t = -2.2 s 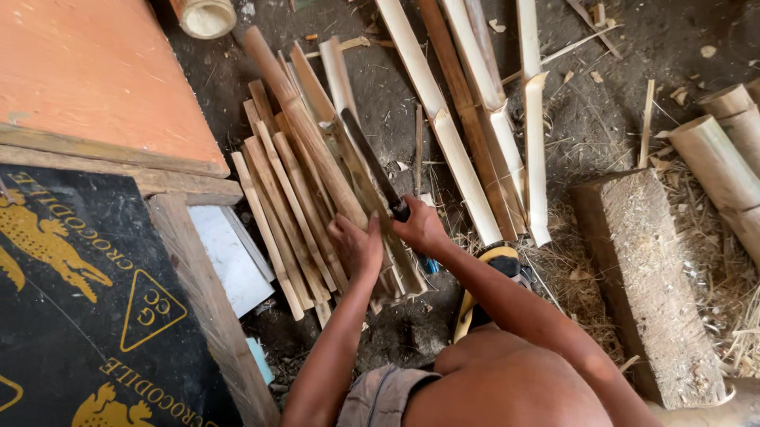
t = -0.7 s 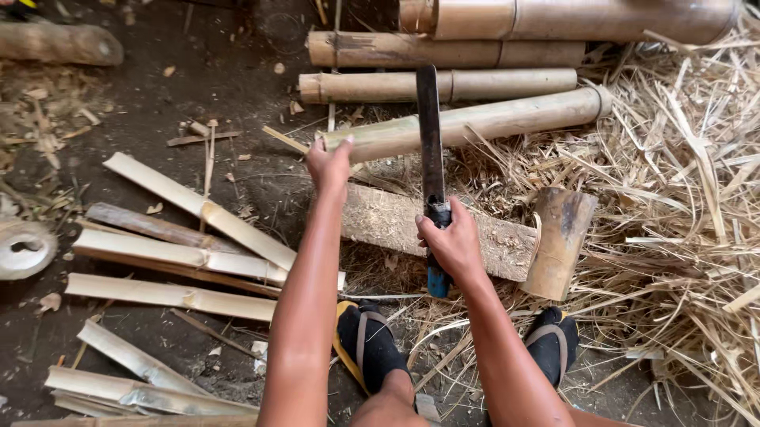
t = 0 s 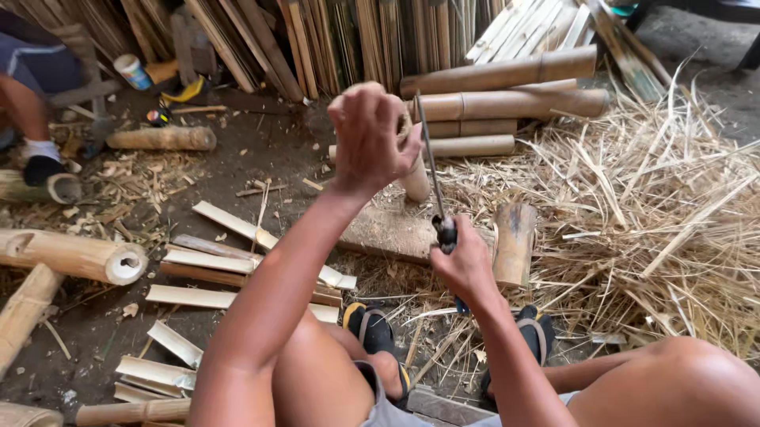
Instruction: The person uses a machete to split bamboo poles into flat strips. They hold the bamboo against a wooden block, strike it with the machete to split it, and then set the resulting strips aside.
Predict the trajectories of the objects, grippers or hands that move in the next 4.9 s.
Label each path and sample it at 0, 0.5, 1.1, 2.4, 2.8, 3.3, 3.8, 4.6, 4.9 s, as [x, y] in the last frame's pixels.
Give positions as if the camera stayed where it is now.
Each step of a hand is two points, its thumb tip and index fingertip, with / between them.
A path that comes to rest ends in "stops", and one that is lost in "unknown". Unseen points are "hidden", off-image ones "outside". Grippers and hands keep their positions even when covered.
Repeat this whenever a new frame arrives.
machete with dark blade: [436, 190] [447, 214] [419, 223] [383, 226] [411, 220] [415, 240] [383, 231] [369, 241] [371, 228]
green and tan bamboo pole: [411, 166] [395, 172] [386, 207] [380, 220] [373, 210] [381, 215] [385, 216] [382, 223] [371, 213]
left hand: [410, 110]/[392, 95] [383, 157]/[353, 107] [379, 218]/[344, 176] [355, 231]/[325, 197] [343, 221]/[314, 190] [369, 228]/[333, 199] [369, 235]/[335, 208] [359, 240]/[326, 209] [353, 234]/[325, 208]
right hand: [435, 244]/[447, 228] [452, 270]/[459, 250] [436, 282]/[443, 264] [423, 268]/[424, 249] [438, 259]/[440, 251] [436, 282]/[438, 265] [418, 274]/[425, 259] [414, 287]/[418, 265] [413, 283]/[417, 265]

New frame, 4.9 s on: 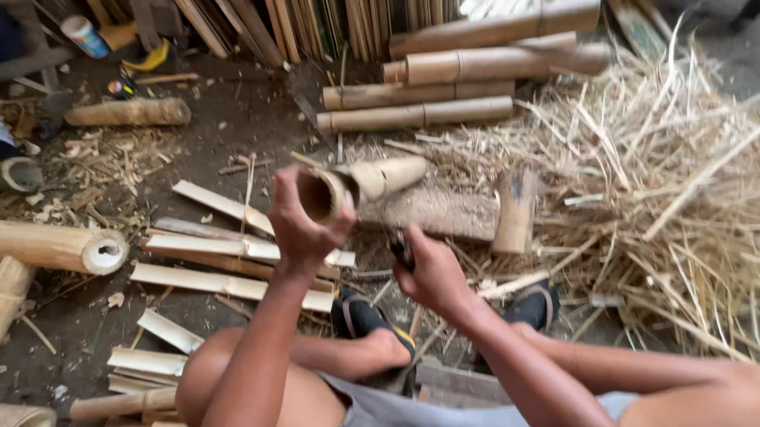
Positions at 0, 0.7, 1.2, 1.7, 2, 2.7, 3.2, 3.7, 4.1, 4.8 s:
machete with dark blade: [366, 199] [422, 199] [398, 199] [390, 194] [436, 199] [412, 193] [414, 198] [384, 206] [394, 210] [447, 205]
green and tan bamboo pole: [366, 183] [355, 176] [362, 187] [360, 168] [364, 151] [388, 181] [383, 180] [387, 172] [385, 175] [386, 160]
left hand: [349, 203]/[318, 175] [320, 176]/[285, 154] [342, 188]/[299, 168] [343, 175]/[301, 153] [334, 146]/[298, 129] [361, 199]/[336, 173] [359, 188]/[332, 165] [355, 179]/[326, 161] [358, 171]/[328, 158] [348, 165]/[317, 142]
right hand: [408, 256]/[413, 237] [432, 235]/[437, 224] [410, 246]/[417, 231] [420, 240]/[424, 230] [442, 247]/[454, 228] [427, 258]/[435, 244] [437, 254]/[443, 242] [427, 252]/[430, 239] [424, 255]/[429, 240] [457, 265]/[463, 243]

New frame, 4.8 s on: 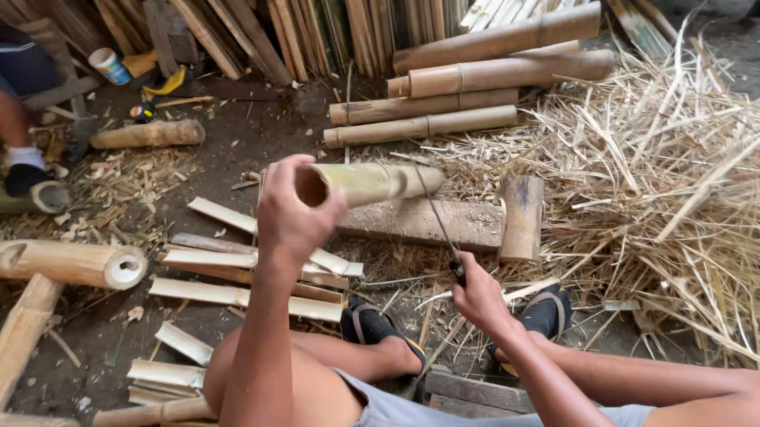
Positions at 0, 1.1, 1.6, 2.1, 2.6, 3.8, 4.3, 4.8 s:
machete with dark blade: [439, 223] [394, 224] [388, 228] [388, 218] [415, 217] [438, 211] [429, 224] [420, 221]
green and tan bamboo pole: [374, 183] [387, 191] [388, 195] [386, 193] [384, 200] [372, 186] [380, 191] [383, 207]
left hand: [337, 189]/[307, 169] [350, 208]/[335, 195] [339, 199]/[327, 196] [367, 211]/[334, 188] [353, 202]/[329, 195] [329, 175]/[302, 178] [354, 205]/[310, 165] [346, 217]/[323, 195]
right hand: [452, 282]/[457, 259] [429, 275]/[432, 260] [429, 275]/[434, 259] [427, 277]/[431, 259] [436, 277]/[437, 261] [442, 254]/[450, 244] [455, 282]/[458, 262] [435, 284]/[443, 270]

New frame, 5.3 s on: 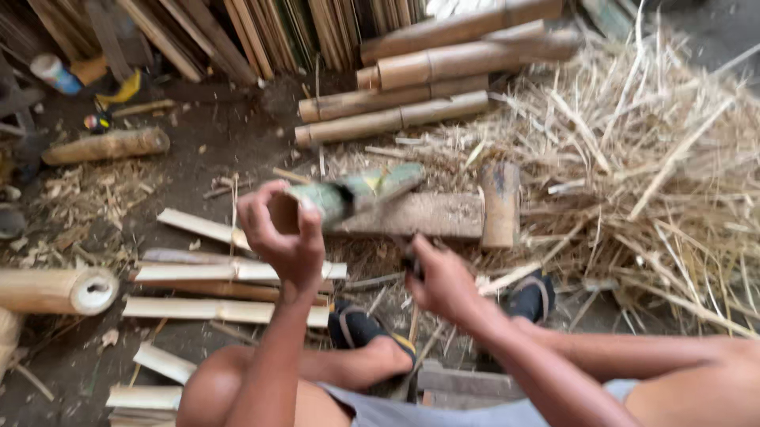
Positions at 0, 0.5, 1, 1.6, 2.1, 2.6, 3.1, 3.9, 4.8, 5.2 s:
machete with dark blade: [378, 222] [368, 227] [401, 212] [423, 222] [411, 220] [411, 216] [377, 239] [426, 223] [424, 211] [407, 225]
green and tan bamboo pole: [354, 195] [359, 194] [347, 196] [364, 202] [382, 204] [381, 196] [379, 197] [359, 188] [375, 190] [373, 193]
left hand: [309, 198]/[285, 187] [320, 199]/[290, 185] [298, 196]/[272, 191] [334, 211]/[292, 170] [354, 225]/[333, 210] [351, 218]/[329, 203] [339, 211]/[316, 204] [306, 182]/[286, 190] [344, 209]/[316, 193] [337, 201]/[308, 190]
right hand: [413, 269]/[420, 254] [412, 268]/[417, 254] [416, 272]/[422, 256] [440, 271]/[449, 255] [433, 280]/[438, 266] [436, 272]/[441, 253] [426, 276]/[430, 261] [446, 270]/[455, 256] [434, 272]/[440, 255] [428, 281]/[431, 267]

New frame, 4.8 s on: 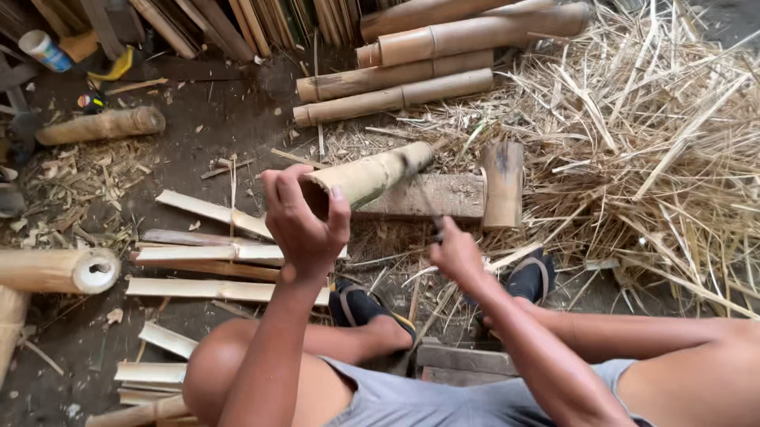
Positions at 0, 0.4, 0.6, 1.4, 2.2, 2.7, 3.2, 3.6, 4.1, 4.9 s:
machete with dark blade: [424, 196] [406, 210] [411, 210] [462, 214] [457, 226] [452, 225] [440, 203] [442, 210] [441, 204] [447, 212]
green and tan bamboo pole: [372, 176] [370, 179] [371, 186] [369, 160] [327, 116] [340, 111] [305, 117] [307, 114] [306, 119] [319, 126]
left hand: [339, 197]/[311, 180] [333, 188]/[302, 177] [337, 197]/[306, 178] [364, 185]/[281, 150] [332, 100]/[259, 82] [361, 94]/[284, 75] [332, 94]/[264, 108] [335, 94]/[263, 108] [332, 103]/[257, 117] [358, 128]/[274, 128]
right hand: [435, 258]/[441, 241] [428, 267]/[431, 253] [427, 264]/[434, 251] [460, 256]/[466, 248] [455, 261]/[464, 257] [458, 268]/[466, 250] [439, 253]/[446, 244] [440, 252]/[448, 243] [441, 252]/[451, 240] [446, 257]/[455, 247]

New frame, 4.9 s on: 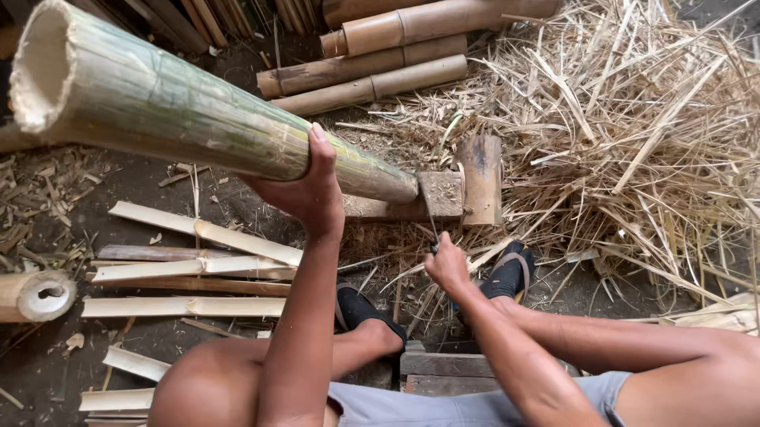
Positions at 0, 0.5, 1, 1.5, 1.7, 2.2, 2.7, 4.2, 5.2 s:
machete with dark blade: [430, 217] [427, 208] [421, 219] [415, 219] [431, 218] [371, 222] [371, 227] [428, 213] [378, 225]
green and tan bamboo pole: [279, 145] [257, 167] [254, 192] [271, 157] [259, 168] [232, 196] [224, 199] [226, 186] [227, 190]
left hand: [324, 145]/[226, 149] [285, 161]/[220, 160] [293, 187]/[254, 164] [304, 158]/[244, 140] [288, 169]/[240, 150] [263, 198]/[220, 175] [239, 203]/[220, 181] [227, 176]/[179, 190] [245, 165]/[193, 192]
right hand: [430, 265]/[439, 254] [427, 262]/[436, 251] [433, 267]/[442, 256] [437, 264]/[443, 254] [439, 264]/[450, 251] [415, 279]/[402, 233] [421, 275]/[407, 233] [439, 269]/[431, 228] [423, 271]/[410, 230]

